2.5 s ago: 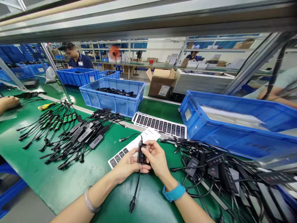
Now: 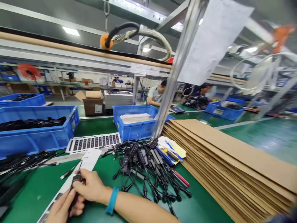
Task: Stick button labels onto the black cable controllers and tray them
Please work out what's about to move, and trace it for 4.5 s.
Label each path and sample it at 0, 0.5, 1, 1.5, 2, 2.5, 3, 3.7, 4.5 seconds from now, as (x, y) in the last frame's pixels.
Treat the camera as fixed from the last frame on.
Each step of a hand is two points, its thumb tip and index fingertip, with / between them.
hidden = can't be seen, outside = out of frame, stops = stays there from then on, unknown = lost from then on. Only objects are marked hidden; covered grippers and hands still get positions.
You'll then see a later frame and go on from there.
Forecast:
white label backing sheet: (72, 181) (74, 189) (80, 183) (76, 183) stops
black cable controller: outside outside outside outside (45, 190) (68, 194) (67, 195) (67, 195) (67, 197)
black button label: hidden hidden (64, 199) (71, 169) (73, 170) (67, 194) (66, 195) stops
left hand: (79, 189)/(81, 189) outside/(81, 214) outside/(67, 221) outside (51, 187)/(50, 189) (71, 206)/(75, 185) (70, 205)/(75, 184) (70, 204)/(75, 185) (72, 202)/(76, 185)
right hand: (73, 186)/(70, 178) (124, 145)/(123, 139) (60, 209)/(56, 200) (76, 165)/(78, 166) (76, 161)/(82, 160) (61, 186)/(70, 180) (60, 188)/(69, 181) (60, 189)/(69, 183) (61, 189)/(68, 184)

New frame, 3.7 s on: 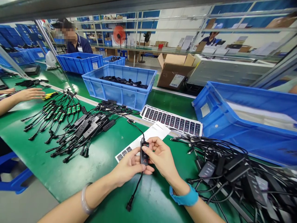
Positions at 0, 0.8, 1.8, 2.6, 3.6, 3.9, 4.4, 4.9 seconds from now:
white label backing sheet: (142, 141) (142, 141) (142, 141) (139, 140) (145, 147) (141, 143) stops
black cable controller: (144, 153) (144, 154) (142, 147) hidden hidden hidden hidden hidden
black button label: hidden hidden hidden hidden (131, 166) (137, 147) (145, 145) (157, 143)
right hand: (143, 146)/(146, 144) (143, 147)/(145, 144) (139, 146)/(138, 135) (246, 153)/(256, 136) (129, 159)/(126, 158) (140, 148)/(140, 144) unknown

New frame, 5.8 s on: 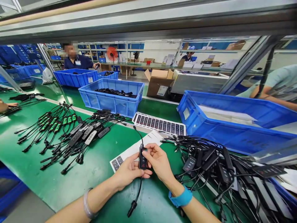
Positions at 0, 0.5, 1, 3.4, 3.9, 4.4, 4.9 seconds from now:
black cable controller: (143, 159) (143, 159) (143, 159) (175, 156) stops
black cable controller: hidden hidden hidden hidden hidden (127, 143) (140, 156)
black button label: (120, 161) (120, 161) (120, 161) (123, 166) (142, 145) (150, 144) (142, 157)
left hand: (150, 174)/(149, 153) (151, 172)/(149, 154) (151, 171)/(149, 154) (154, 193)/(158, 174) unknown
right hand: (143, 151)/(145, 148) (143, 151)/(144, 149) (142, 152)/(144, 150) (119, 162)/(117, 163) (151, 141)/(151, 143) (155, 139)/(157, 139) (142, 149)/(145, 147)

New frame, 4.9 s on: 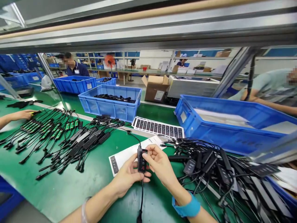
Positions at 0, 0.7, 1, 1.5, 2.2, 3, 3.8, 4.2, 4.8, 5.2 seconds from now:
black cable controller: (141, 160) (142, 162) (142, 162) (142, 162) (144, 160) (146, 159) (176, 160) stops
black cable controller: hidden hidden hidden hidden hidden hidden hidden hidden (128, 151) (142, 161)
black button label: (114, 165) (114, 165) (114, 165) (114, 165) (114, 165) (114, 165) (111, 171) (131, 149) (148, 151) (144, 161)
left hand: (148, 177)/(144, 153) (149, 178)/(148, 156) (150, 177)/(148, 156) (150, 175)/(149, 157) (152, 179)/(151, 164) (149, 166)/(150, 168) (151, 190)/(153, 165) (113, 149)/(116, 144) (134, 152)/(132, 148) (151, 176)/(148, 157)
right hand: (143, 153)/(146, 151) (142, 154)/(145, 152) (142, 154)/(144, 152) (140, 155)/(144, 152) (138, 166)/(140, 147) (150, 153)/(146, 147) (115, 166)/(114, 163) (143, 143)/(144, 144) (154, 146)/(154, 147) (144, 153)/(147, 152)

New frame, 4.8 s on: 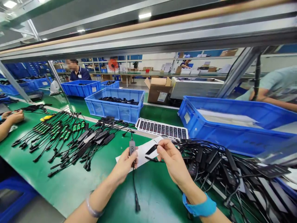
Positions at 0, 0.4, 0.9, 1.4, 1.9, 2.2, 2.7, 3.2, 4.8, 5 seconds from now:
black cable controller: (132, 151) (147, 160) (148, 162) (148, 162) (148, 162) (148, 163) (148, 161) (146, 163) hidden hidden
black button label: (152, 149) (148, 159) (148, 160) (148, 160) (148, 161) (148, 161) (148, 159) (147, 160) hidden hidden
bunch of black cable controllers: hidden hidden hidden hidden hidden hidden hidden hidden (173, 156) (167, 161)
left hand: (138, 151)/(137, 148) (155, 174)/(152, 157) (155, 175)/(154, 159) (155, 174)/(154, 159) (155, 173)/(154, 158) (156, 174)/(154, 158) (158, 175)/(156, 166) (150, 162)/(153, 168) unknown
right hand: (157, 145)/(158, 147) (148, 152)/(151, 152) (147, 154)/(150, 153) (147, 154)/(150, 153) (147, 155)/(150, 153) (146, 155)/(149, 154) (143, 168)/(144, 147) (147, 159)/(143, 148) (179, 159)/(177, 147) (186, 178)/(171, 163)

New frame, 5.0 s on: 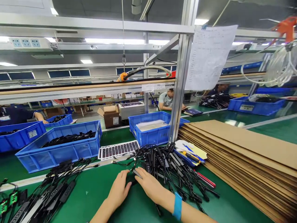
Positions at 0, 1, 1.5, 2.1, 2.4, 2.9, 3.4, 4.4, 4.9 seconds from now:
bunch of black cable controllers: (131, 178) (125, 205) (149, 214) (145, 216) (148, 209) (146, 217) (143, 211) (140, 215) (141, 221)
left hand: (130, 185)/(131, 174) (126, 220)/(125, 201) outside/(146, 212) outside/(139, 197) (143, 220)/(141, 207) outside/(148, 200) (138, 222)/(146, 198) outside/(142, 204) outside/(144, 198)
right hand: (145, 184)/(135, 178) (144, 206)/(142, 212) (164, 213)/(160, 211) outside/(149, 215) (158, 214)/(151, 196) (149, 199)/(145, 200) (150, 188)/(143, 182) (153, 201)/(142, 193) (151, 207)/(146, 205)

